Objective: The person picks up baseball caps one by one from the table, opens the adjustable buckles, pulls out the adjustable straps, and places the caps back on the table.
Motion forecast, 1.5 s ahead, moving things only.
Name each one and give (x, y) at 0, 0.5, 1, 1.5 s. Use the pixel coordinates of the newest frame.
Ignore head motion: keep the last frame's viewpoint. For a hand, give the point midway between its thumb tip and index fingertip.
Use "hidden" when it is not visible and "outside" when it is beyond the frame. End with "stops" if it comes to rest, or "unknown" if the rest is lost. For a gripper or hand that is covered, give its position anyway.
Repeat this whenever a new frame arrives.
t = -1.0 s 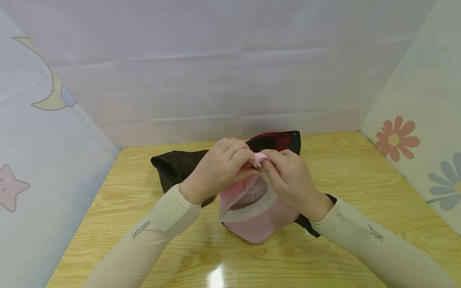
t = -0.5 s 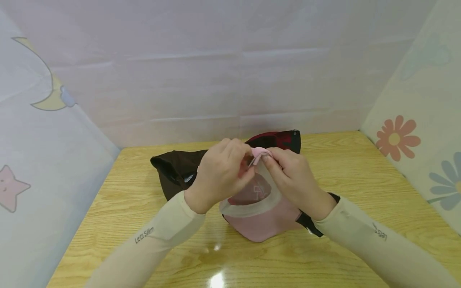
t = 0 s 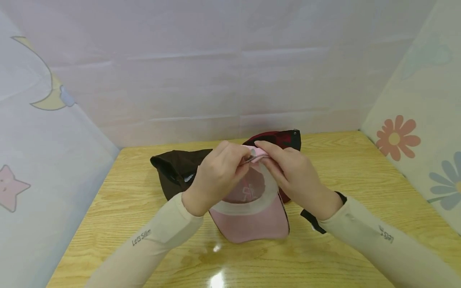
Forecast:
pink baseball cap: (250, 198) (253, 201) (253, 205) (251, 208)
left hand: (250, 155) (261, 161) (256, 169) (256, 169)
right hand: (265, 152) (264, 154) (257, 161) (257, 161)

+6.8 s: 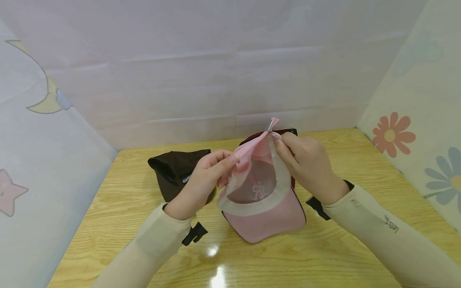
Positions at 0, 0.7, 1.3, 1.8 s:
pink baseball cap: (261, 190) (262, 187) (260, 181) (265, 181)
left hand: (243, 165) (236, 167) (236, 174) (236, 191)

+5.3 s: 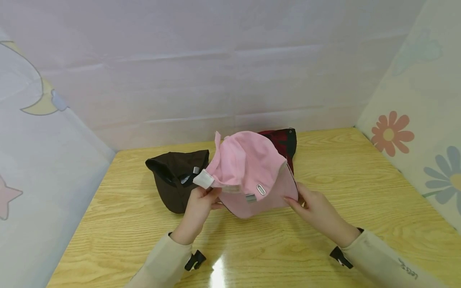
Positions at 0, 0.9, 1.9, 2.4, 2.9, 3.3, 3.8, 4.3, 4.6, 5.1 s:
pink baseball cap: (252, 173) (274, 169) (308, 158) (327, 154) (344, 153) (353, 155) (352, 158) (347, 161) stops
left hand: (226, 187) (237, 190) (230, 191) (229, 191) (229, 192) stops
right hand: (292, 199) (306, 202) (336, 196) (351, 193) (365, 191) (373, 190) (375, 191) (372, 190) (371, 189) (368, 185)

